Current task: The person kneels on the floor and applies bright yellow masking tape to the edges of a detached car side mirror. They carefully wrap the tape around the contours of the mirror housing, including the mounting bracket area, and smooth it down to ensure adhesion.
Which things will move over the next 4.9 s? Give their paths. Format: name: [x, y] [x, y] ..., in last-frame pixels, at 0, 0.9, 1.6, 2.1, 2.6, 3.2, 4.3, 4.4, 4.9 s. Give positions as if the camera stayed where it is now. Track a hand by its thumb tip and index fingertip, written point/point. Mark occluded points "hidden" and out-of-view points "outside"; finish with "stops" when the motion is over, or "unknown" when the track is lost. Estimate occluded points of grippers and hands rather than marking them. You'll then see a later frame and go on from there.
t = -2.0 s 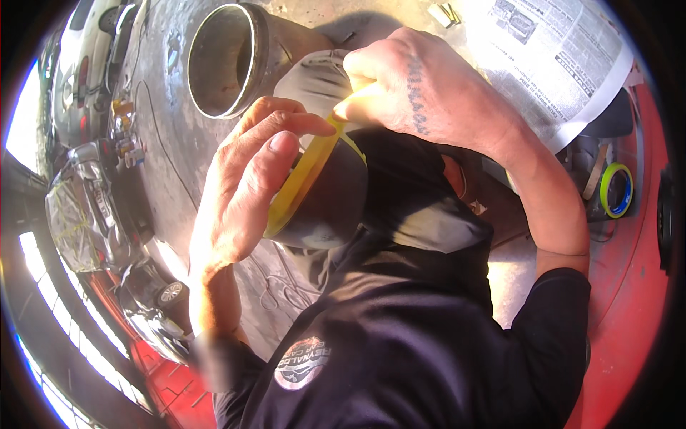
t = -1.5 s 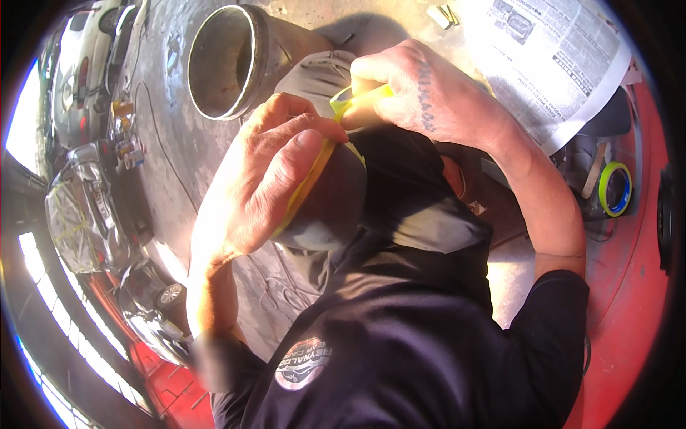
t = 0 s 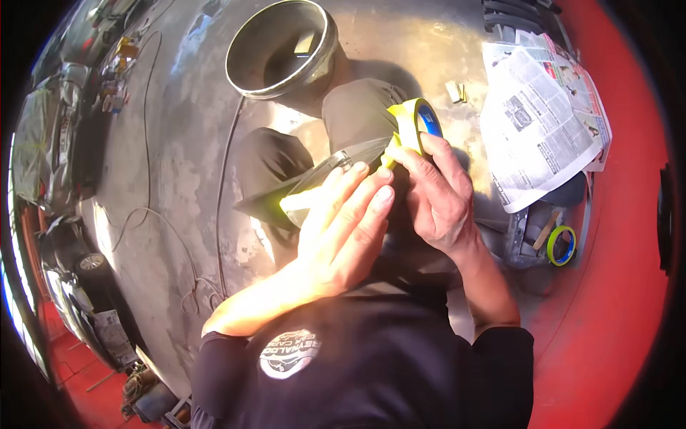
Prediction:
dark gray car side mirror: [327, 184] [341, 185] [357, 181] [361, 177] [369, 191] [377, 189] [376, 182] [376, 173] [311, 136]
yellow masking tape roll: [419, 127] [406, 129] [409, 123] [412, 124] [417, 132] [470, 160] [462, 141] [460, 156] [445, 117]
left hand: [374, 215]/[388, 189] [390, 218]/[377, 170] [350, 219]/[338, 178] [365, 206]/[379, 160] [265, 218]/[231, 194] [283, 228]/[273, 194] [268, 175]/[283, 161] [268, 169]/[283, 158] [247, 191]/[264, 179]
right hand: [416, 182]/[393, 151] [429, 174]/[398, 156] [397, 189]/[412, 138] [402, 184]/[406, 138] [413, 204]/[402, 153] [471, 168]/[467, 148] [476, 141]/[459, 118] [456, 139]/[449, 105] [433, 115]/[432, 105]

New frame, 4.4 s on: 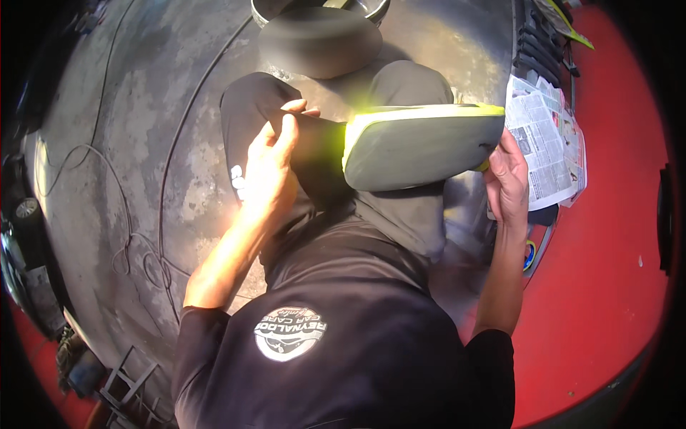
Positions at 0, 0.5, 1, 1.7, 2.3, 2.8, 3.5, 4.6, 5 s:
dark gray car side mirror: [392, 150] [325, 93] [331, 118] [327, 111] [330, 112] [324, 79] [331, 117] stops
yellow masking tape roll: [487, 159] [467, 119] [551, 217] [594, 222] [525, 185] [408, 144] [427, 162] [435, 175] [448, 184]
black-and-white newspaper sheet: [538, 148] [538, 148] [528, 148] [553, 185] [547, 172] [303, 254] [326, 269] [341, 254] [364, 268]
left hand: [292, 116]/[302, 109] [246, 138]/[261, 129] [269, 155]/[270, 147] [276, 164]/[268, 146] [285, 172]/[278, 155] [237, 178]/[241, 162] [252, 252]/[251, 217] [279, 190]/[297, 170] [358, 267]/[359, 221]
right hand: [494, 146]/[485, 113] [458, 114]/[459, 105] [535, 191]/[545, 201] [581, 209]/[582, 212] [548, 227]/[535, 202] [413, 161]/[413, 161] [425, 186]/[430, 181] [422, 210]/[399, 199] [436, 217]/[423, 204]

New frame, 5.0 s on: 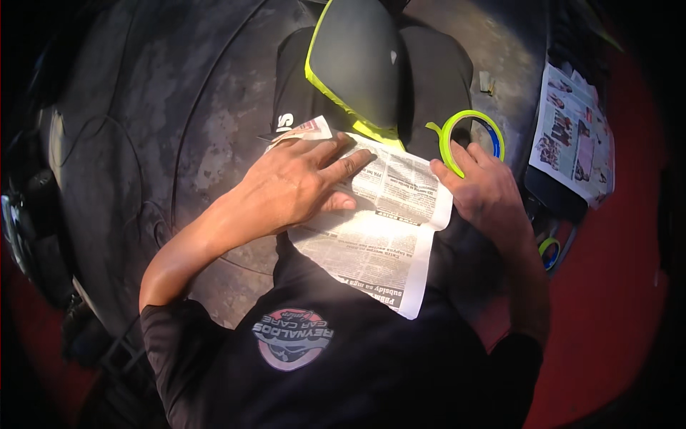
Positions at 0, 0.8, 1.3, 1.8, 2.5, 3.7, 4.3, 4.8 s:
yellow masking tape roll: [472, 145] [483, 150] [478, 155] [485, 131] [459, 90] [436, 91] [433, 119] [443, 143]
black-and-white newspaper sheet: [362, 214] [354, 206] [360, 218] [369, 214] [315, 161] [328, 149] [334, 154] [336, 155]
left hand: [354, 208]/[366, 157] [264, 154]/[268, 121] [369, 177]/[361, 144] [345, 152]/[353, 123] [247, 80]/[239, 33] [356, 15]/[349, 15] [350, 29]/[352, 23] [347, 32]/[350, 26]
right hand: [454, 180]/[441, 161] [463, 185]/[454, 166] [458, 191]/[452, 176] [497, 162]/[479, 143] [467, 132]/[446, 107] [451, 112]/[443, 63] [445, 108]/[435, 82] [448, 125]/[438, 105]

